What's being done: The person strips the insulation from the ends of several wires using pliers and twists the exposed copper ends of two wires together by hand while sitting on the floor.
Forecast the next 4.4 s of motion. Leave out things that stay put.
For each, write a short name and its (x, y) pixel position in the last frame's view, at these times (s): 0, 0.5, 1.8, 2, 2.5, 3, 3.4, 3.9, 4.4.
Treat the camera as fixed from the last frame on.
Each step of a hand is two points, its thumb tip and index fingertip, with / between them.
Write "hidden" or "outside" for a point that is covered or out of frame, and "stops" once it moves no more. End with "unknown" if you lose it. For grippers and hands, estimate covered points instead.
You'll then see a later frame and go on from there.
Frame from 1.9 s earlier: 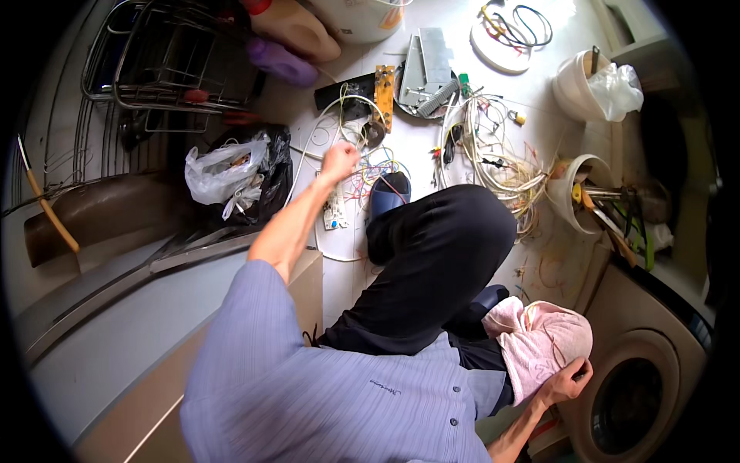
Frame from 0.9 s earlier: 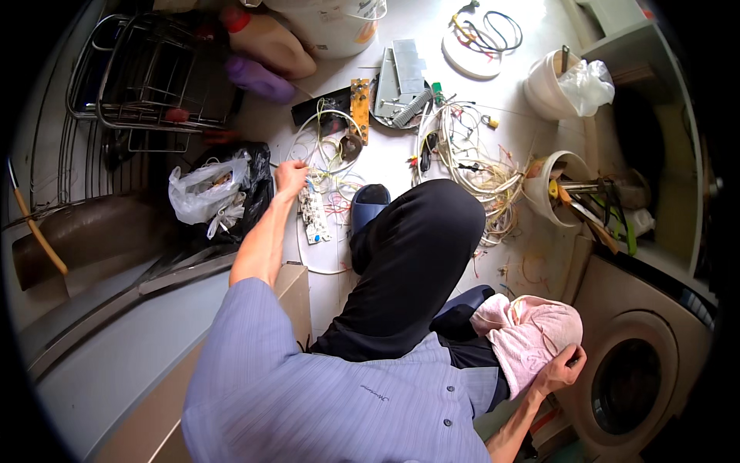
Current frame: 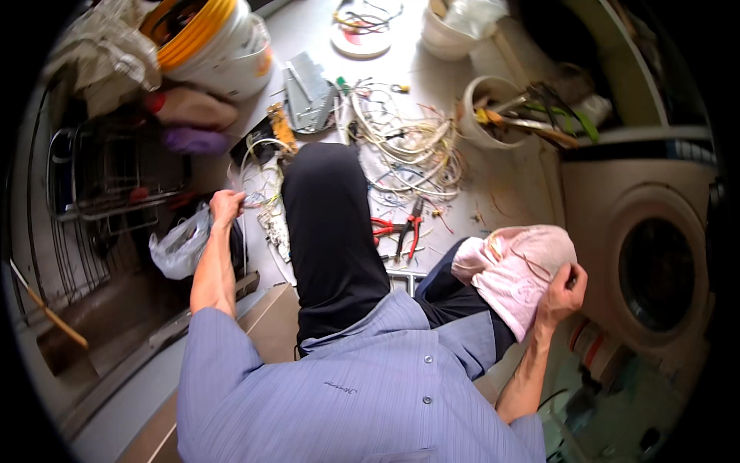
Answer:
utility knife: (571, 280) (567, 286) (566, 303) (567, 302) (564, 299) (561, 306) (556, 320) (548, 331) (553, 327)
tangle of thin multicolored wires: (266, 197) hidden hidden hidden (290, 182) (290, 182) hidden hidden hidden
left hand: (243, 194)/(241, 202) (240, 159)/(230, 160) (391, 73)/(395, 74) (363, 46)/(371, 51) (342, 37)/(343, 43) (402, 175)/(405, 172) (436, 200)/(438, 196) (481, 197)/(487, 170) (477, 220)/(478, 219)
right hand: (569, 265)/(570, 265) (566, 270)/(566, 271) (564, 287)/(563, 286) (565, 286)/(564, 287) (564, 282)/(563, 283) (559, 290)/(560, 289) (553, 305)/(554, 302) (542, 322)/(545, 318) (541, 317)/(548, 313)

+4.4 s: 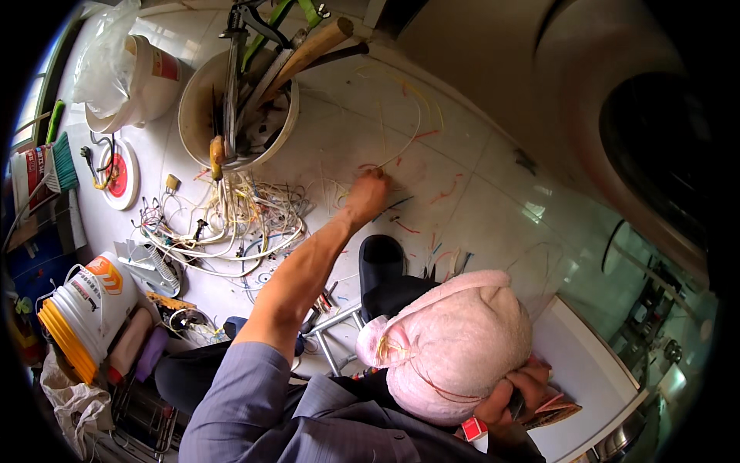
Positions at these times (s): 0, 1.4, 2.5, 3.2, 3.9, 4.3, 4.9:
utility knife: (517, 403) (515, 399) (453, 343) (436, 330) (428, 376) (133, 266) (246, 258)
bunch of yellow and red insulation strips: (393, 156) (396, 186) (303, 325) (140, 459) hidden hidden hidden
left hand: (382, 188)/(383, 184) (377, 193)/(375, 156) (304, 263)/(299, 249) (140, 441)/(129, 430) (137, 360)/(127, 349) (241, 246)/(239, 229) (334, 253)/(332, 245)
right hand: (501, 382)/(509, 379) (496, 380)/(508, 373) (448, 335)/(458, 337) (417, 327)/(422, 321) (407, 376)/(424, 368) (117, 288)/(141, 244) (240, 266)/(249, 250)

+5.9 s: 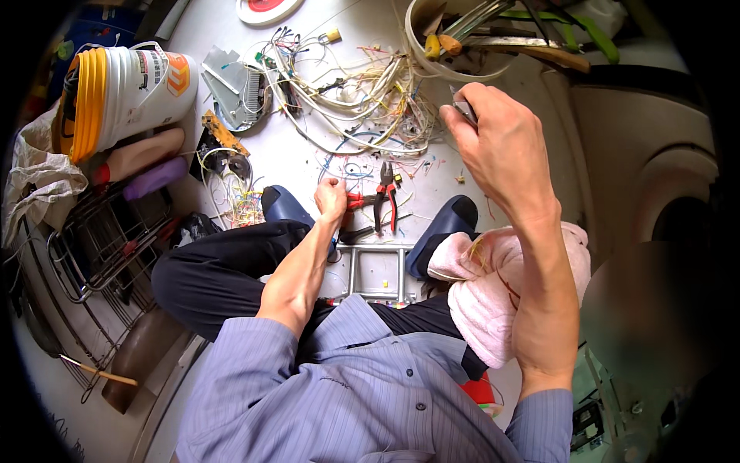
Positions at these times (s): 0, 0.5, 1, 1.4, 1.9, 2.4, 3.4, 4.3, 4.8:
utility knife: (465, 109) (459, 113) (457, 99) (462, 83) (447, 88) (468, 74) (493, 114) (472, 123) (494, 115)
left hand: (343, 179)/(338, 184) (359, 173)/(361, 178) (352, 177)/(354, 169) (274, 179)/(275, 175) (180, 229)/(177, 232) (280, 161)/(283, 154) (341, 113)/(340, 112) (404, 161)/(405, 157) (414, 143)/(414, 145)
right hand: (453, 111)/(469, 108) (450, 117)/(470, 120) (448, 102)/(467, 105) (455, 93)/(473, 92) (439, 96)/(457, 90) (457, 77)/(476, 81) (484, 114)/(500, 117) (471, 125)/(482, 121) (489, 117)/(499, 116)

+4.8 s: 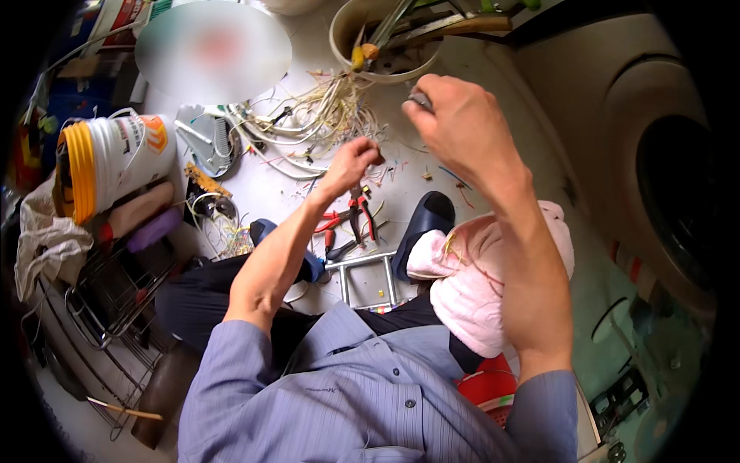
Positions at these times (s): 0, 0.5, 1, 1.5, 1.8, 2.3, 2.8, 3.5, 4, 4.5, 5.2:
utility knife: (421, 101) (404, 116) (398, 116) (388, 122) (389, 123) (388, 127) (386, 132) (386, 134) (386, 137) (367, 143) (394, 155)
blue wire: (307, 196) (307, 196) (307, 196) (307, 196) (307, 196) (307, 196) (307, 196) (307, 196) (314, 193) (295, 183) (363, 227)
left hand: (376, 152)/(377, 153) (279, 164)/(280, 169) (270, 213)/(272, 209) (263, 193)/(262, 191) (258, 200)/(255, 192) (236, 206)/(235, 205) (243, 209)/(238, 205) (264, 213)/(269, 211) (320, 210)/(318, 209) (308, 174)/(314, 180) (374, 248)/(373, 255)
right hand: (415, 104)/(428, 100) (396, 125)/(412, 118) (389, 126)/(406, 117) (382, 130)/(397, 121) (384, 133)/(397, 123) (383, 136)/(394, 126) (382, 142)/(391, 130) (380, 144)/(391, 134) (382, 146)/(394, 136) (359, 152)/(373, 143) (354, 130)/(355, 142)

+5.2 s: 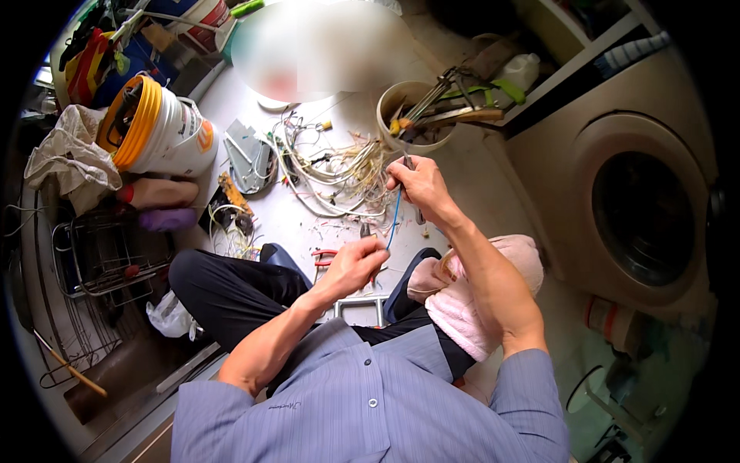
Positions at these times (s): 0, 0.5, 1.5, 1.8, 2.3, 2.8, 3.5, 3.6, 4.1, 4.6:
utility knife: (413, 189) (423, 177) (401, 190) (424, 212) (462, 250) (495, 286) (494, 272) (490, 266) (479, 255) (473, 253)
blue wire: (395, 215) (398, 222) (369, 200) (388, 200) (522, 242) (508, 255) (523, 249) (523, 248) (514, 244) (529, 242)
left hand: (387, 254)/(384, 262) (383, 284)/(381, 284) (348, 208)/(348, 206) (367, 220)/(364, 221) (461, 261)/(458, 266) (465, 261)/(462, 270) (459, 259)/(453, 266) stops
right hand: (391, 167)/(390, 176) (405, 150)/(399, 163) (398, 195)/(398, 191) (420, 176)/(421, 178) (567, 216)/(565, 207) (523, 252)/(505, 246) (498, 274)/(495, 261) (484, 276)/(493, 262) (476, 267)/(485, 257) (471, 263)/(481, 253)

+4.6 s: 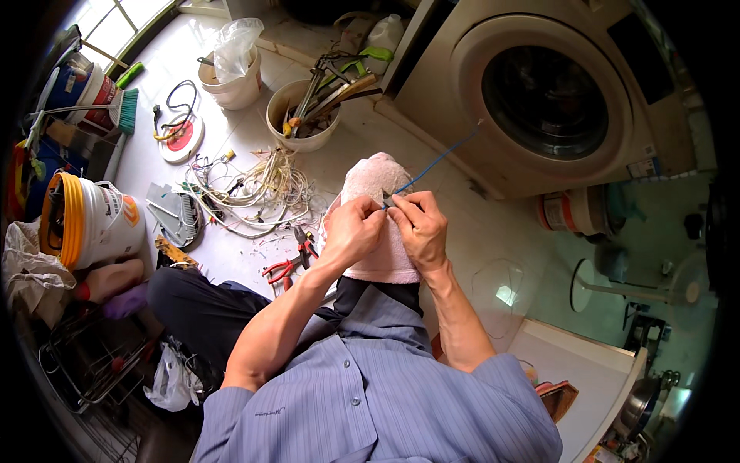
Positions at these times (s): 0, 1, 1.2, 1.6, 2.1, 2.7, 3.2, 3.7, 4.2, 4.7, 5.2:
utility knife: (390, 201) (396, 201) (395, 201) (388, 201) (388, 205) (400, 202) (393, 206) (400, 202) (407, 201) (409, 197) (434, 222)
blue wire: (430, 166) (409, 182) (412, 180) (401, 184) (399, 193) (403, 193) (398, 197) (372, 233) (351, 258) (338, 265) (378, 235)
left hand: (380, 212)/(377, 218) (366, 231)/(365, 239) (366, 229)/(365, 238) (368, 211)/(365, 211) (371, 214)/(373, 225) (376, 216)/(377, 227) (366, 234)/(366, 246) (325, 287)/(325, 297) (290, 318)/(288, 327) (298, 313)/(297, 320) (354, 240)/(353, 240)
right hand: (392, 211)/(397, 198) (397, 212)/(402, 200) (398, 210)/(402, 199) (392, 213)/(397, 201) (393, 217)/(397, 205) (404, 214)/(409, 201) (398, 215)/(402, 203) (404, 212)/(409, 201) (410, 213)/(415, 203) (409, 209)/(417, 198) (413, 222)/(420, 206)

